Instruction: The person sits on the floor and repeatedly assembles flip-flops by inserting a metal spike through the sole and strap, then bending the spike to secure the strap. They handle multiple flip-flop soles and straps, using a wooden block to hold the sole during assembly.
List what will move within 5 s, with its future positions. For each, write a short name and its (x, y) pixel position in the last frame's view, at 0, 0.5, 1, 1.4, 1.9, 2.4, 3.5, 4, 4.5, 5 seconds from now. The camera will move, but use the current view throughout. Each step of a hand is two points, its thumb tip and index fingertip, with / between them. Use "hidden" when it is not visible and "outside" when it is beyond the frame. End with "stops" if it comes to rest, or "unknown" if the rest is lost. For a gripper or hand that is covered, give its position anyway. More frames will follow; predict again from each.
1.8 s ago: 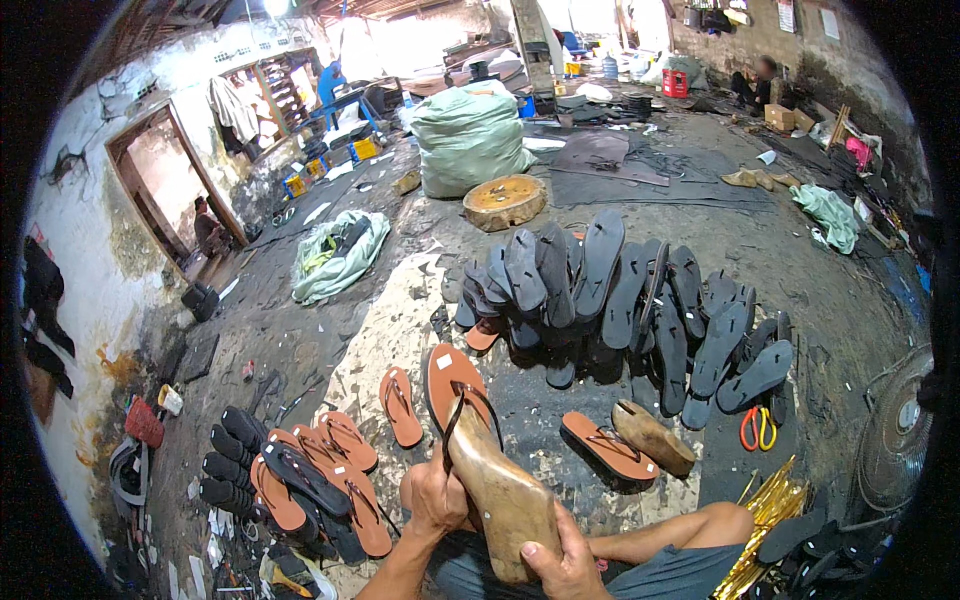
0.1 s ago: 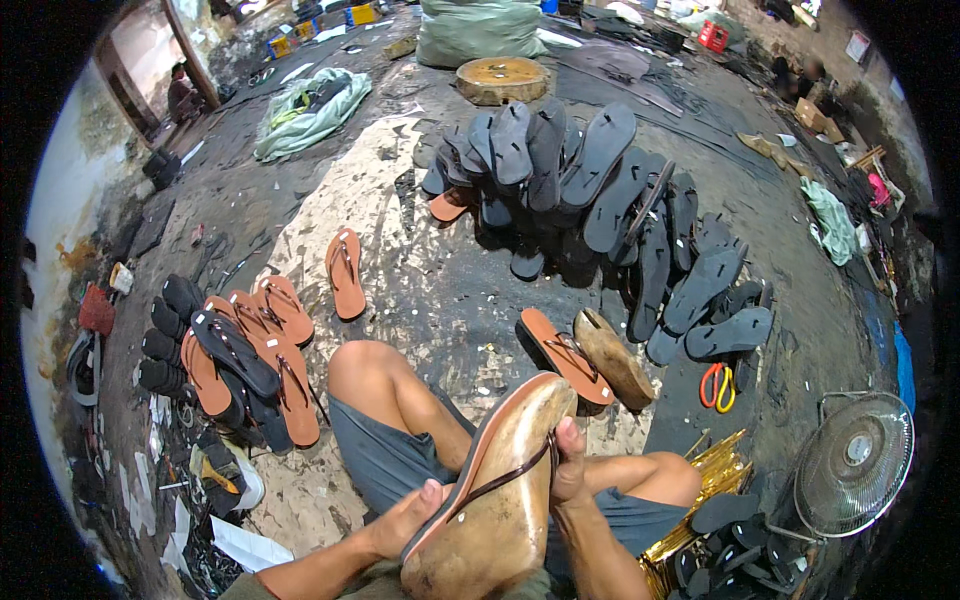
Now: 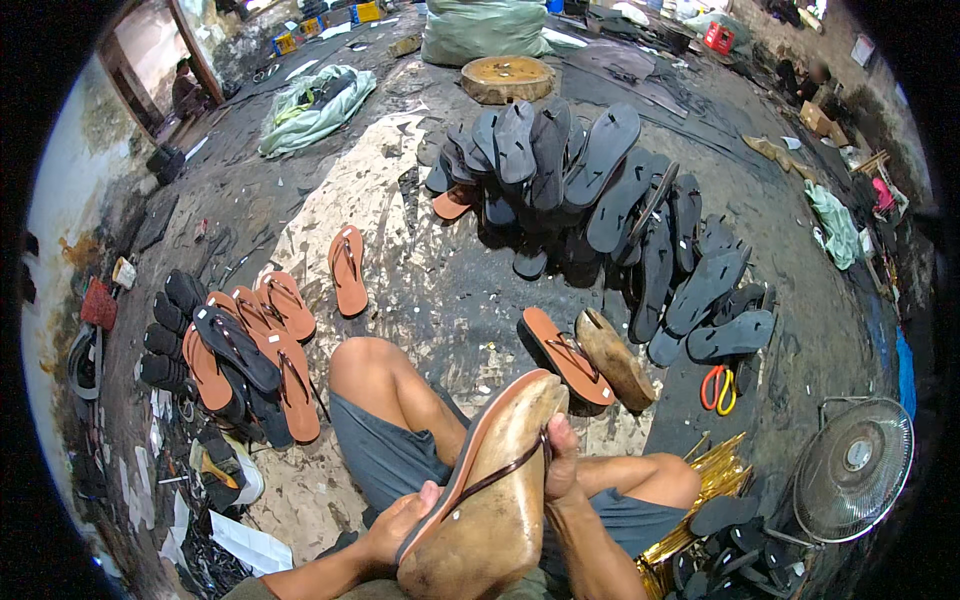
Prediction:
brown flip-flop with dark strap: (474, 457) (505, 430) (503, 364) (488, 347) (405, 248) (304, 294) (294, 291) stops
wooden shoe last: (489, 502) (479, 466) (454, 399) (447, 349) (441, 302) (490, 372) (490, 372) (490, 372) (490, 372) (503, 364)
brown flip-flop with dark strap: (567, 355) (567, 355) (567, 355) (567, 355) (567, 355) (559, 338) (522, 482) (508, 477) (487, 386) (411, 301)
left hand: (427, 488)/(457, 509) (484, 522)/(431, 398) (429, 377)/(431, 312) (472, 430)/(454, 362) (379, 253)/(409, 257) (299, 273)/(298, 277) (504, 466)/(519, 452) (497, 459)/(498, 412) (464, 414)/(461, 370) (385, 332)/(390, 306)
right hand: (558, 418)/(505, 398) (518, 404)/(491, 408) (512, 469)/(466, 421) (495, 430)/(505, 392) (442, 363)/(461, 343) (551, 381)/(573, 357) (534, 452)/(534, 456) (515, 467)/(535, 474) (620, 329)/(640, 325) (516, 403)/(522, 372)

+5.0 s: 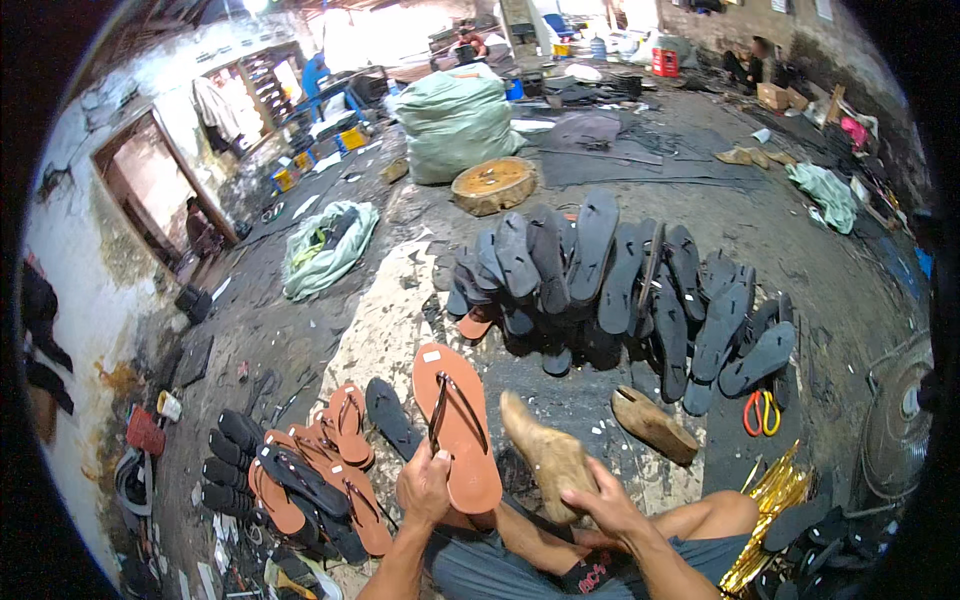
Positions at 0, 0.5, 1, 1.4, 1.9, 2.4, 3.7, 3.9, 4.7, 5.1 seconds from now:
wooden shoe last: (549, 457) (506, 468) (497, 467) (522, 466) (581, 557) (555, 570) hidden hidden (534, 456) (559, 467)
brown flip-flop with dark strap: (456, 427) (463, 388) (454, 460) (509, 435) (569, 512) (537, 535) (547, 437) (549, 438) (338, 414) (359, 418)
left hand: (440, 453)/(439, 430) (461, 456)/(452, 416) (393, 375)/(435, 339) (546, 513)/(487, 458) outside/(554, 548) (496, 568)/(533, 578) (540, 499)/(540, 460) (547, 511)/(522, 456) (314, 387)/(308, 384) (298, 453)/(289, 445)
right hand: (566, 488)/(568, 460) (522, 538)/(553, 484) (520, 545)/(557, 498) (540, 497)/(571, 436) (623, 476)/(584, 484) (602, 481)/(557, 488) (560, 527)/(588, 463) (563, 505)/(581, 470) (554, 458)/(557, 448) (697, 365)/(712, 360)

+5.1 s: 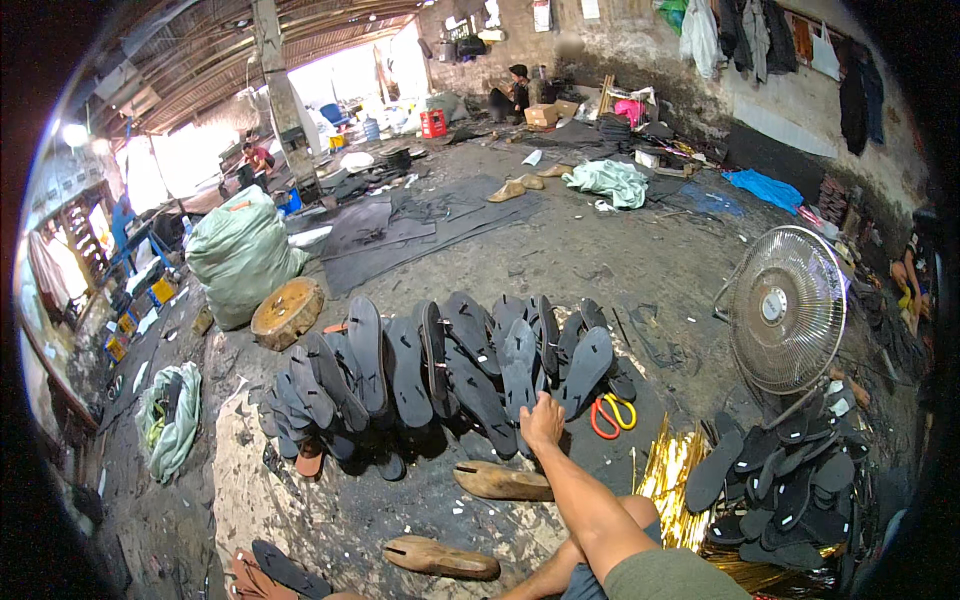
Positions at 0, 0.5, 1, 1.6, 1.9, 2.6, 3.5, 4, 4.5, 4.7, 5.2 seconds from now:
wooden shoe last: (502, 481) (502, 481) (502, 481) (502, 481) (502, 481) (502, 481) (505, 484) (406, 581) (382, 592) (372, 591) outside
brown flip-flop with black underside: (585, 371) (588, 360) (573, 366) (418, 553) (465, 585) (471, 596) (365, 584) (322, 530) (297, 555) (331, 589) (387, 578)
left hand: outside outside (270, 591)/(264, 571) (386, 550)/(364, 519) outside outside outside/(338, 579) (359, 589)/(307, 561) (251, 542)/(261, 509) (272, 559)/(280, 524) outside
right hand: (524, 409)/(538, 396) (562, 377)/(585, 369) (569, 369)/(597, 366) (456, 575)/(449, 562) outside/(443, 582) outside/(454, 580) (524, 499)/(524, 471) outside/(441, 584) outside/(433, 599) outside (456, 592)/(431, 565)

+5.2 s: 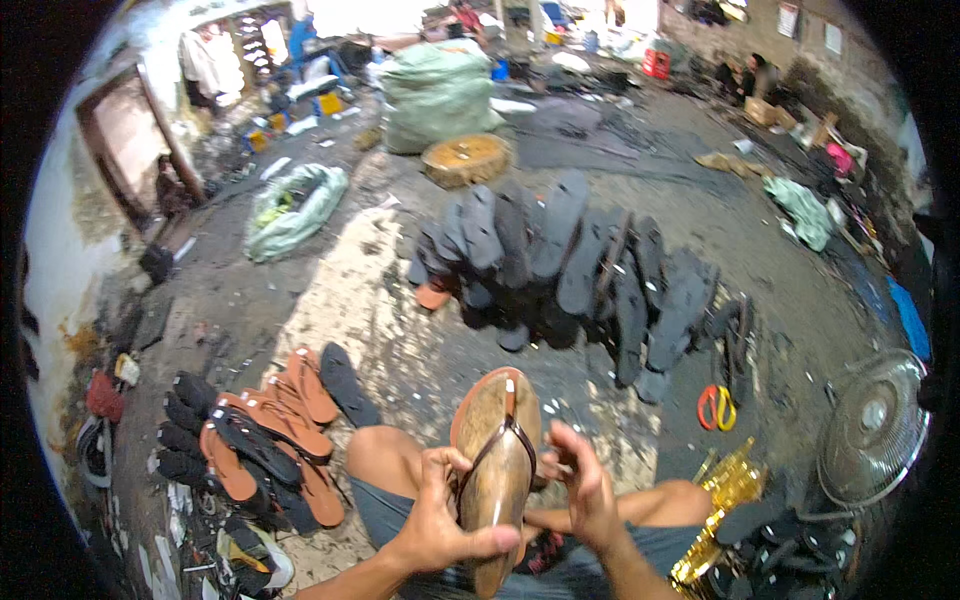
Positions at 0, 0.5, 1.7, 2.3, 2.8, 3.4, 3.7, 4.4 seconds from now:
wooden shoe last: (498, 472) (517, 553) hidden (525, 434) (565, 410) (581, 401) stops
brown flip-flop with black underside: (487, 435) (493, 518) (509, 405) (473, 399) (400, 400) (327, 397) stops
black flip-flop: (630, 319) (630, 319) (630, 319) (630, 319) (630, 319) (630, 319) (630, 319) (573, 460)
left hand: (513, 539)/(463, 465) (448, 545)/(475, 566) (482, 473)/(470, 416) (455, 478)/(436, 396) (359, 354)/(356, 336) (351, 317)/(349, 305) (570, 333)/(561, 316) (588, 433)/(602, 387)
right hand: (565, 480)/(533, 444) (575, 467)/(521, 462) (519, 515)/(538, 449) (488, 490)/(547, 430) (553, 430)/(564, 410) (823, 522)/(835, 533) (838, 527)/(846, 538) (650, 415)/(639, 401)

